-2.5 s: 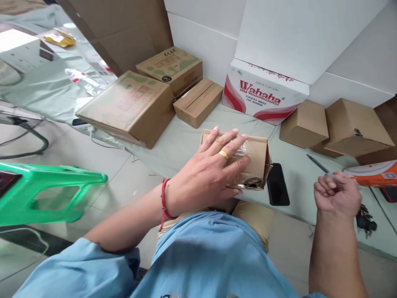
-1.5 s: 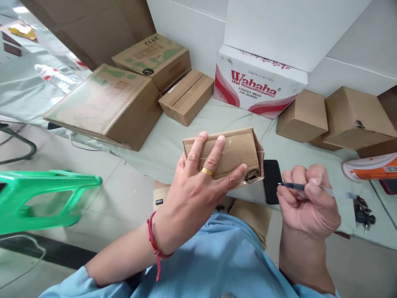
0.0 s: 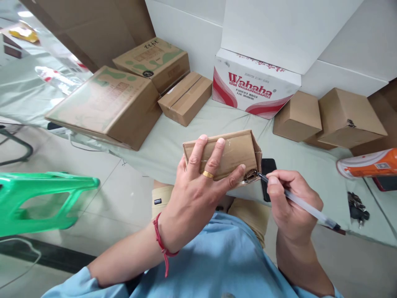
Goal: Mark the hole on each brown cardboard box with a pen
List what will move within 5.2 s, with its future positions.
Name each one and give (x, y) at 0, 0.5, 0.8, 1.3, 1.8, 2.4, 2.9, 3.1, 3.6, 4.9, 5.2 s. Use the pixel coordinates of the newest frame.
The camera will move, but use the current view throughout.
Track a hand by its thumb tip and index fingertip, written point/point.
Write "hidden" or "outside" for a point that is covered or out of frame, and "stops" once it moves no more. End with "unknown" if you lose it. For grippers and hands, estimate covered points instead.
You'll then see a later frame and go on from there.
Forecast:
long brown cardboard box: (224, 157) (225, 159) (226, 164) (228, 167) (227, 168) (228, 168) (218, 155) (212, 144) (215, 146) (201, 141) (184, 147)
pen with black grip: (300, 202) (305, 205) (307, 198) (292, 175) (282, 174) (283, 170) (298, 176) (301, 177) (305, 185) stops
left hand: (216, 181)/(243, 167) (215, 182)/(243, 169) (216, 188)/(245, 174) (216, 191)/(247, 178) (216, 192)/(247, 179) (217, 193)/(248, 180) (215, 181)/(237, 165) (213, 174)/(228, 148) (213, 175)/(225, 147) (205, 166)/(207, 138) (186, 171)/(182, 140)
right hand: (270, 179)/(265, 181) (273, 181)/(269, 186) (273, 181)/(267, 187) (262, 184)/(258, 189) (258, 183)/(256, 190) (262, 179)/(260, 187) unknown

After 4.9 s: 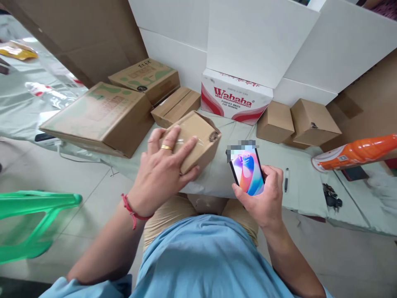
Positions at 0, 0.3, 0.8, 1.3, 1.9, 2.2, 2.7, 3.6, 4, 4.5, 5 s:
long brown cardboard box: (191, 142) (176, 147) (157, 142) (143, 139) stops
black smartphone: (247, 171) (251, 166) (253, 170) (253, 171) stops
small brown cardboard box: (275, 123) (275, 123) (275, 123) (275, 123) (275, 123) (275, 119) (286, 130) (222, 150) (227, 157) (214, 162) (211, 152)
left hand: (195, 164)/(196, 140) (178, 168)/(174, 142) unknown
right hand: (234, 183)/(257, 168) (245, 175)/(261, 167) (248, 179)/(262, 174) (247, 180)/(262, 174) (263, 135)/(296, 127) (262, 126)/(287, 125) (294, 151)/(303, 148) (229, 184)/(226, 175) (242, 185)/(240, 175) (238, 200)/(230, 183) (240, 173)/(238, 158)

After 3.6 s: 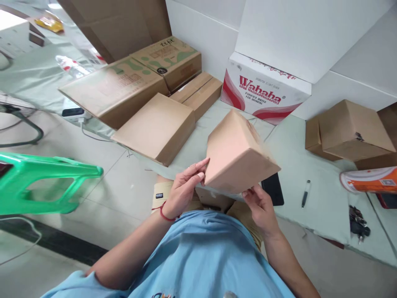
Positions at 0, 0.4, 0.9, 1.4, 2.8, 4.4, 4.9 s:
small brown cardboard box: (241, 153) (246, 162) (232, 167) (227, 152) (233, 162) (217, 126) (241, 141)
left hand: (205, 173)/(210, 160) (215, 181)/(221, 178) (205, 172)/(208, 167) (199, 171)/(198, 173) (176, 173)/(195, 173) (216, 149)/(201, 120) (221, 163)/(231, 166)
right hand: (243, 191)/(240, 180) (257, 195)/(256, 182) (251, 213)/(247, 195) (255, 180)/(256, 162) (268, 196)/(275, 169) (301, 183)/(306, 186) (305, 190)/(309, 197)

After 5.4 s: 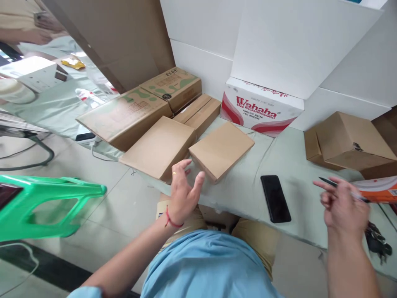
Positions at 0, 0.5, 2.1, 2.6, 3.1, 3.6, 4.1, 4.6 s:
pen with black grip: (343, 190) (258, 144) (277, 254) (348, 237) (303, 194) (260, 193) (268, 199) (273, 197)
small brown cardboard box: (221, 150) (224, 155) (227, 213) (233, 216) (233, 209) (227, 212) stops
left hand: (201, 174)/(194, 165) (215, 172)/(203, 157) (207, 254)/(187, 199) (226, 247)/(227, 230) (225, 234)/(223, 223) (225, 235)/(220, 226) (217, 233)/(220, 226) (223, 234)/(221, 225)
right hand: (334, 178)/(328, 180) (250, 143)/(256, 143) (256, 242)/(242, 248) (371, 222)/(310, 201) (262, 182)/(261, 183) (249, 183)/(245, 184) (259, 186)/(255, 192) (261, 181)/(258, 183)

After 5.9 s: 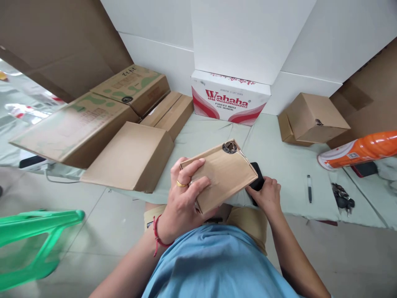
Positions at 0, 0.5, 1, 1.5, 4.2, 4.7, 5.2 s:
black smartphone: (256, 180) (303, 206) hidden (279, 183) (272, 186) stops
small brown cardboard box: (218, 175) (219, 180) (213, 192) (199, 176) (160, 73) (162, 75) (167, 89)
left hand: (217, 197)/(212, 184) (218, 201)/(213, 190) (222, 205)/(218, 195) (207, 196)/(192, 183) (179, 102)/(154, 69) (190, 108)/(164, 69) (183, 101)/(159, 76)
right hand: (248, 185)/(262, 178) (262, 189)/(288, 177) (234, 197)/(270, 178) (262, 181)/(283, 172) unknown

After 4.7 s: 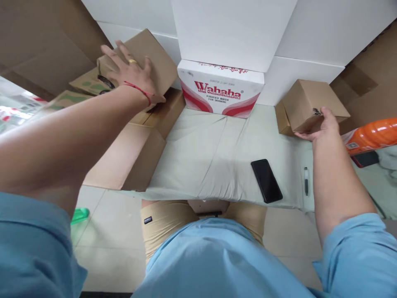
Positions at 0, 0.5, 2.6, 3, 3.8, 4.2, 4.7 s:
small brown cardboard box: (144, 68) (149, 83) (140, 88) stops
taped brown cardboard box: (317, 110) (316, 111) (199, 162) (200, 168) (198, 176) (202, 171) (220, 178)
left hand: (179, 103)/(148, 61) (170, 96)/(141, 69) (183, 179)/(198, 177) (177, 182)/(192, 182) unknown

